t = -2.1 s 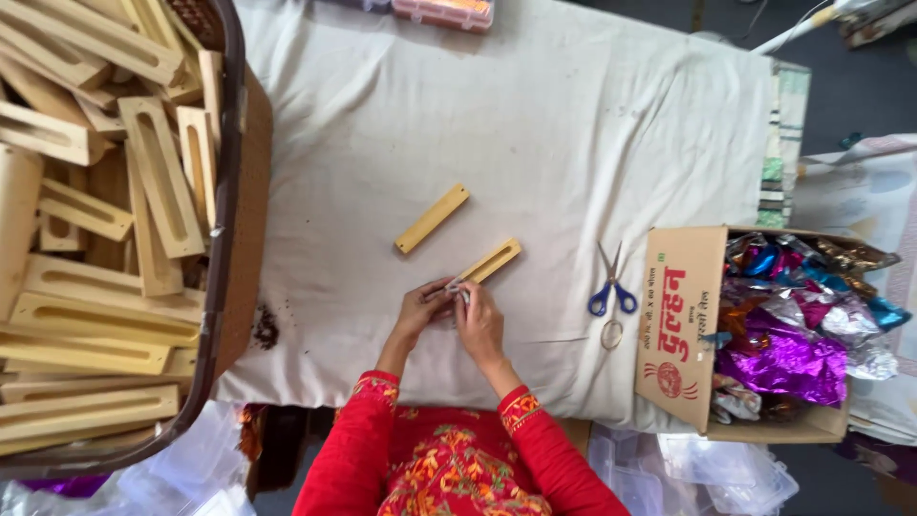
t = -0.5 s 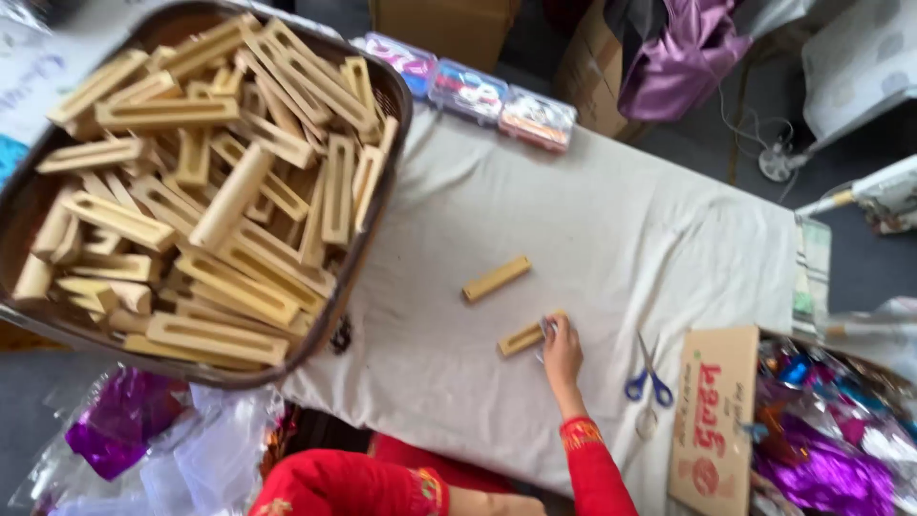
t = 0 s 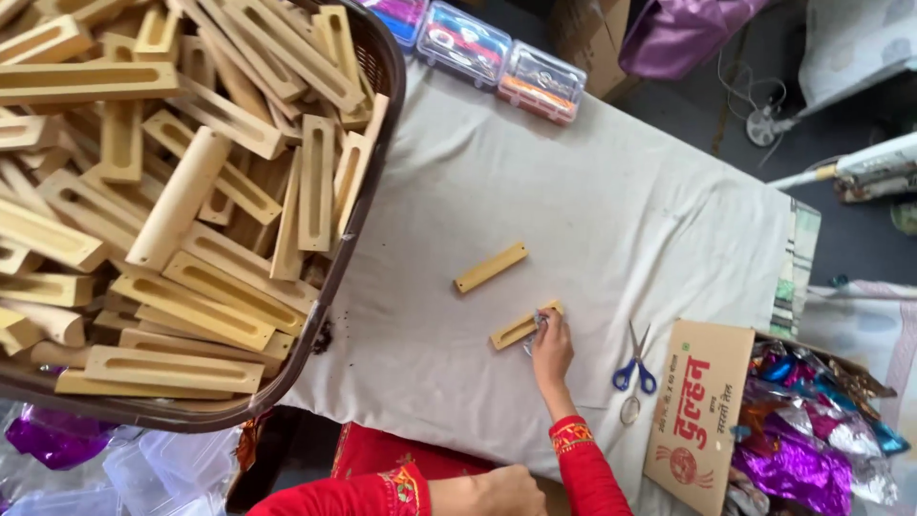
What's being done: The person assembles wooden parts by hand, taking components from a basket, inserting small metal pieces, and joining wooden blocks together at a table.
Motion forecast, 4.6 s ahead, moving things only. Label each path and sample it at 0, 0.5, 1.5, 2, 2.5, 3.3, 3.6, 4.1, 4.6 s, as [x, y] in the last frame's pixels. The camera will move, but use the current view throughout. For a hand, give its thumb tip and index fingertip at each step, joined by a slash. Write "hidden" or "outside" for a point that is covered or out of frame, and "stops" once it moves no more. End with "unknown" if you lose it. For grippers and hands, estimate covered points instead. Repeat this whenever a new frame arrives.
small crumpled grey cloth: [539, 324] [545, 328] [517, 343] [516, 358] [531, 342] [542, 332] [509, 338] [503, 335] [503, 353]
right hand: [542, 320]/[543, 309] [546, 328]/[547, 315] [517, 346]/[519, 333] [524, 356]/[517, 340] [530, 353]/[524, 335] [547, 353]/[538, 335] [523, 355]/[524, 332] [522, 355]/[518, 342] [510, 373]/[507, 352]

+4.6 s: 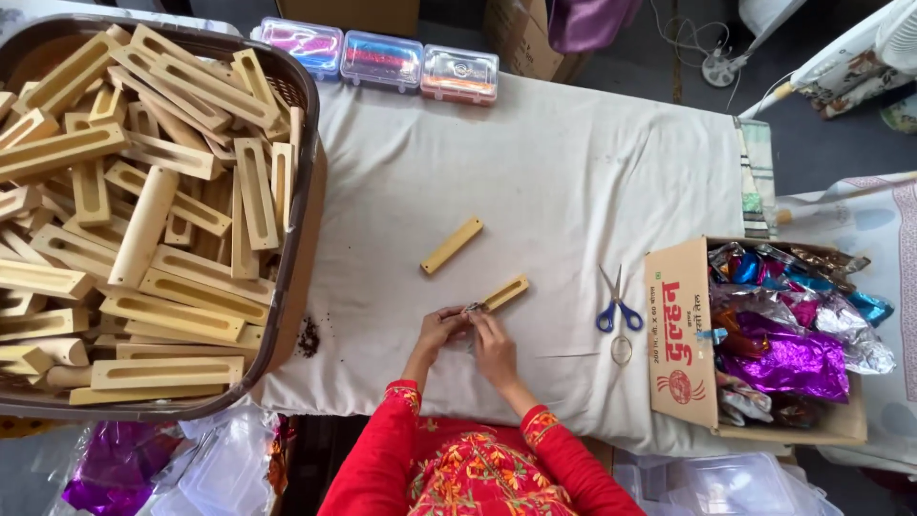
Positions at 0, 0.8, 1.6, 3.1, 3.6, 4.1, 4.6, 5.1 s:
small crumpled grey cloth: [474, 312] [515, 297] [531, 295] [520, 286] [504, 299] [500, 298] [479, 302] [483, 305]
left hand: [465, 315]/[467, 310] [465, 318]/[467, 314] [466, 307]/[462, 295] [459, 488]/[470, 478] unknown
right hand: [485, 329]/[478, 311] [518, 307]/[509, 291] [539, 292]/[537, 272] [522, 286]/[513, 274] [505, 297]/[495, 285] [509, 300]/[498, 288] [504, 318]/[485, 295] [506, 327]/[489, 301]

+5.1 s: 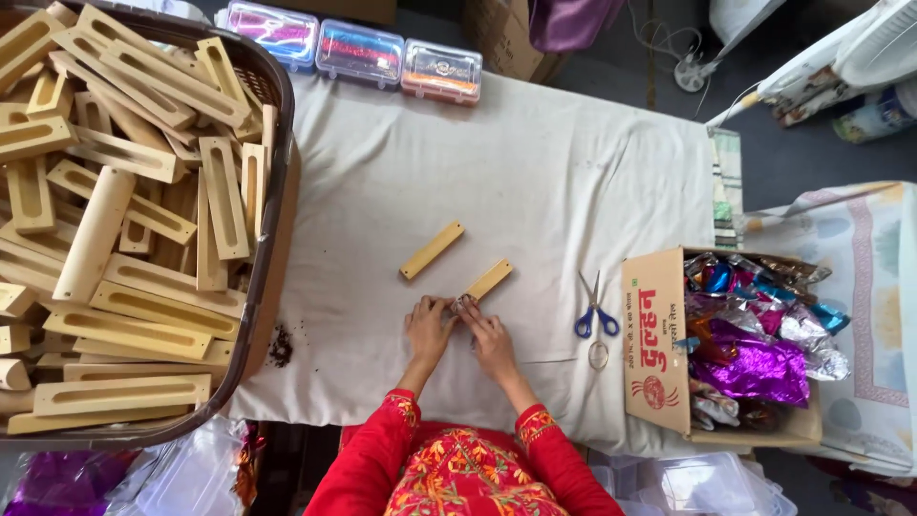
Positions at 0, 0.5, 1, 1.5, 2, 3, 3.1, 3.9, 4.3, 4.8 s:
small crumpled grey cloth: [461, 304] [463, 297] [460, 300] [462, 300] [474, 293] [499, 295] [501, 297] [482, 293] [462, 307] [470, 306]
right hand: [485, 325]/[468, 300] [483, 325]/[466, 294] [477, 328]/[458, 298] [480, 332]/[461, 298] [487, 327]/[471, 291] [504, 306]/[498, 289] [505, 304]/[498, 292] [492, 320]/[477, 290] [482, 331]/[468, 300] [487, 327]/[475, 304]

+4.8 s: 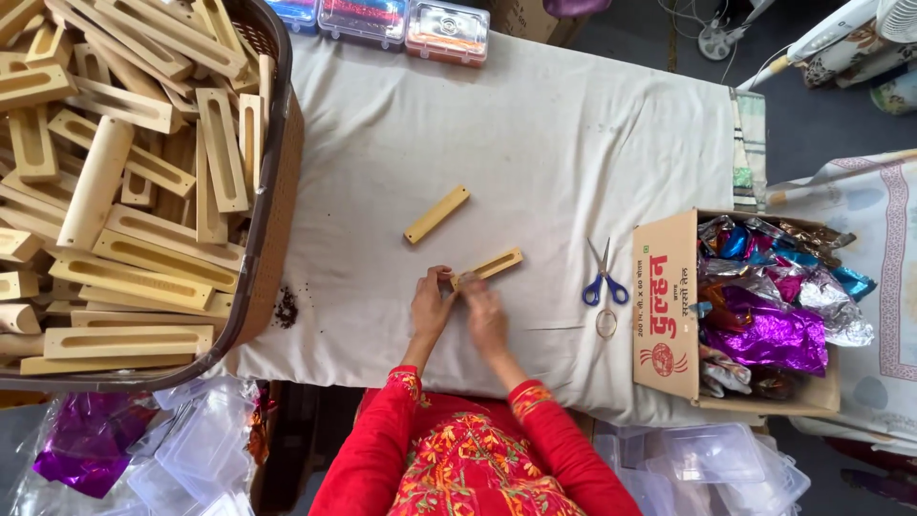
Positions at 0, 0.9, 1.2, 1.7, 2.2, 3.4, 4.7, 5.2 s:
slotted wooden block: [487, 269] [475, 279] [475, 254] [466, 255] [487, 272] [477, 274] [479, 267] [473, 279]
small crumpled grey cloth: [467, 281] [507, 280] [453, 274] [510, 313] [459, 288] [447, 291] [509, 261] [469, 289]
left hand: [459, 293]/[447, 271] [450, 290]/[451, 282] [446, 282]/[454, 292] [458, 292]/[443, 260] [456, 298]/[438, 267] [451, 282]/[460, 283] [448, 279]/[454, 280] [442, 293]/[443, 272]
right hand: [483, 304]/[472, 280] [517, 275]/[509, 260] [461, 298]/[447, 270] [511, 316]/[525, 295] [482, 303]/[476, 277] [460, 302]/[453, 277] [521, 264]/[513, 242] [476, 291]/[471, 280]

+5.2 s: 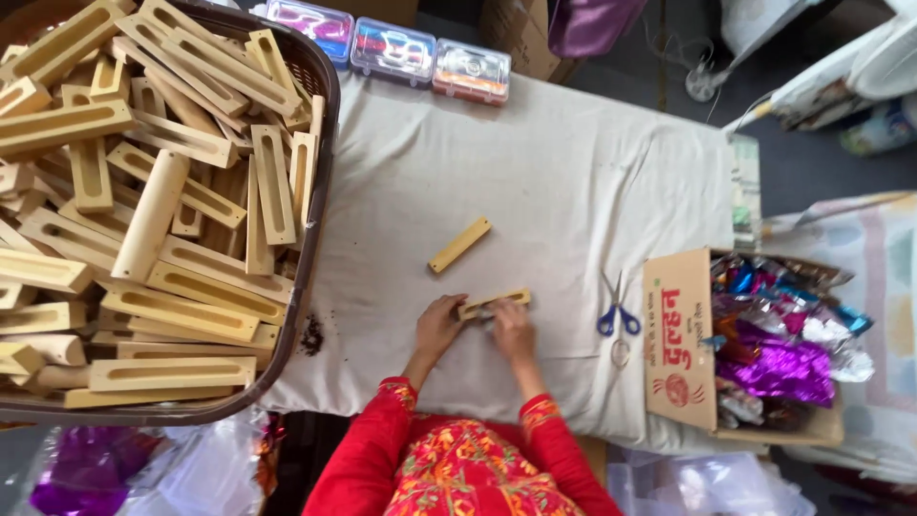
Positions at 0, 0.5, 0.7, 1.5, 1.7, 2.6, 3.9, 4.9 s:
small crumpled grey cloth: [490, 314] [475, 315] [483, 315] [478, 312] [513, 304] [514, 311] [521, 311] [483, 311]
left hand: [465, 319]/[465, 298] [468, 315]/[469, 296] [470, 318]/[469, 298] [471, 320]/[465, 304] [474, 321]/[467, 304] [473, 314]/[472, 306] [457, 302]/[459, 307] [469, 322]/[466, 306]
right hand: [497, 316]/[491, 305] [485, 321]/[478, 306] [492, 324]/[480, 303] [497, 330]/[487, 306] [517, 308]/[512, 294] [523, 308]/[536, 283] [521, 322]/[527, 297] [483, 320]/[480, 307]

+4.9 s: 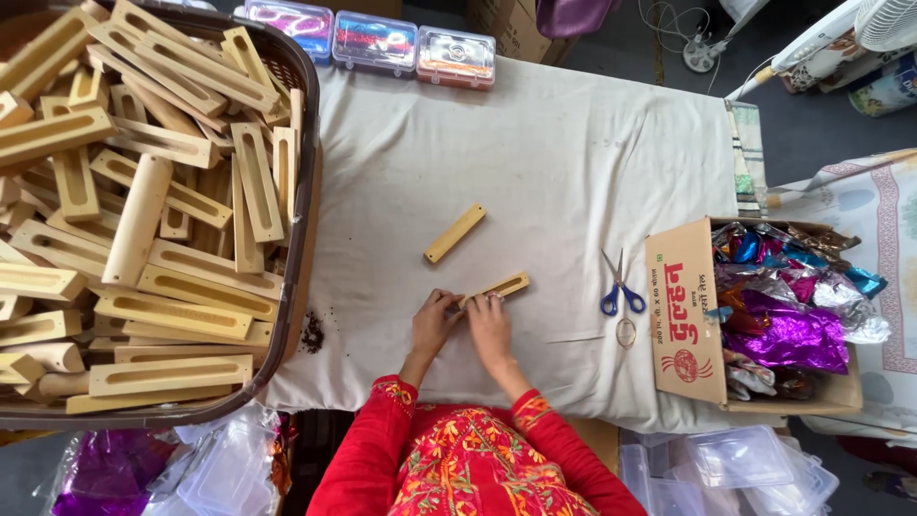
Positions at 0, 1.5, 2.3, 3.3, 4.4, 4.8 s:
slotted wooden block: [494, 292] [501, 286] [491, 282] [495, 270] [490, 275] [490, 277]
small crumpled grey cloth: [480, 301] [474, 298] [532, 290] [529, 288] [535, 285] [514, 263]
left hand: [466, 313]/[462, 297] [467, 312]/[464, 298] [458, 299]/[457, 282] [469, 299]/[475, 276] [314, 326]/[308, 326] [390, 296]/[393, 292]
right hand: [480, 309]/[476, 296] [492, 314]/[488, 288] [531, 300]/[538, 278] [526, 296]/[529, 275] [526, 294]/[533, 273] [508, 282]/[509, 253]

